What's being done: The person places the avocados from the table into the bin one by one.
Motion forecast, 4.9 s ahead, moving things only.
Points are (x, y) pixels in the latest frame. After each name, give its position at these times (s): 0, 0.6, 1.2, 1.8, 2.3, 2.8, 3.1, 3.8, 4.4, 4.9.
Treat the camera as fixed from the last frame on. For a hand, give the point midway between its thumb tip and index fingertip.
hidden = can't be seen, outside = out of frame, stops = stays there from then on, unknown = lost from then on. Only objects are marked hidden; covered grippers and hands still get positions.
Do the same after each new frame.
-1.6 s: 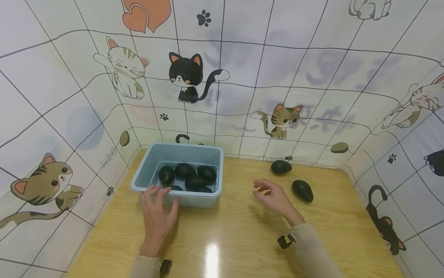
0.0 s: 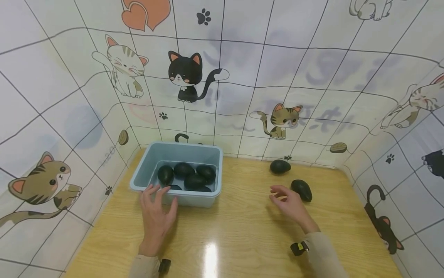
right hand: (273, 193) (281, 191) (296, 183) (307, 183) (307, 185) (305, 187) (305, 188) (305, 189) (307, 186) (306, 183)

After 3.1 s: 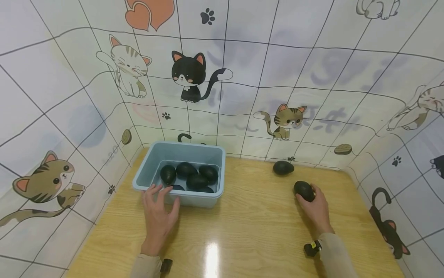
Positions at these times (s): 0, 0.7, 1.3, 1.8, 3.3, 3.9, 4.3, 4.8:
dark green avocado: (305, 191) (306, 192) (307, 189) (306, 187) (300, 181) (295, 181) (290, 182) (286, 182)
right hand: (308, 189) (309, 191) (310, 187) (310, 185) (303, 179) (298, 180) (294, 180) (289, 179)

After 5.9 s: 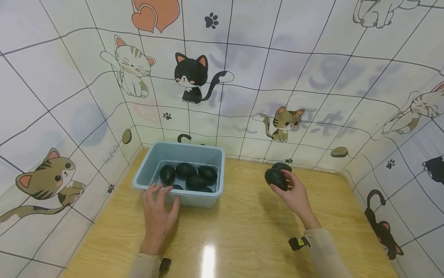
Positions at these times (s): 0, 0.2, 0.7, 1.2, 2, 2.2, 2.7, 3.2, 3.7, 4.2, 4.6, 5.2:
dark green avocado: (276, 179) (275, 179) (273, 177) (269, 174) (258, 172) (254, 173) (246, 175) (243, 176) (239, 179) (234, 181) (231, 180) (227, 178)
right hand: (279, 178) (279, 178) (276, 176) (272, 173) (260, 172) (256, 172) (248, 174) (244, 176) (240, 179) (235, 180) (231, 180) (226, 178)

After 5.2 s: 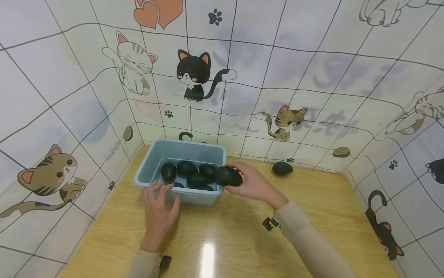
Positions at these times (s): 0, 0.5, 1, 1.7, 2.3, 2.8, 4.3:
dark green avocado: (228, 177) (223, 174) (218, 172) (211, 172) (210, 177) stops
right hand: (228, 177) (223, 174) (218, 173) (213, 167) (221, 167) (230, 165) (242, 168)

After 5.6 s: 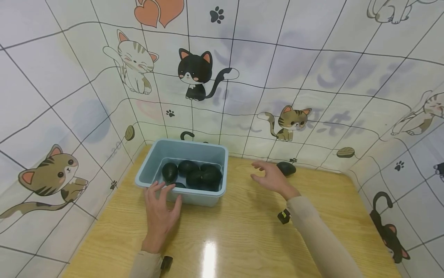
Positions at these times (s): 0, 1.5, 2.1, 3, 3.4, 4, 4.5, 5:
right hand: (254, 170) (271, 165) (283, 165) (286, 169) stops

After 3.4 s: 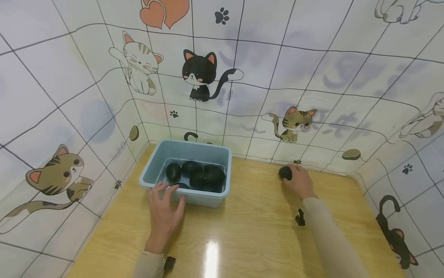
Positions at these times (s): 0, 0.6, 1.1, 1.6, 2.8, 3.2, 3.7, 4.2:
dark green avocado: (288, 174) (287, 175) (288, 176) (289, 174) (281, 169) (277, 167) (270, 164) (261, 163)
right hand: (289, 172) (289, 173) (290, 175) (291, 174) (283, 169) (278, 167) (271, 165) (263, 162)

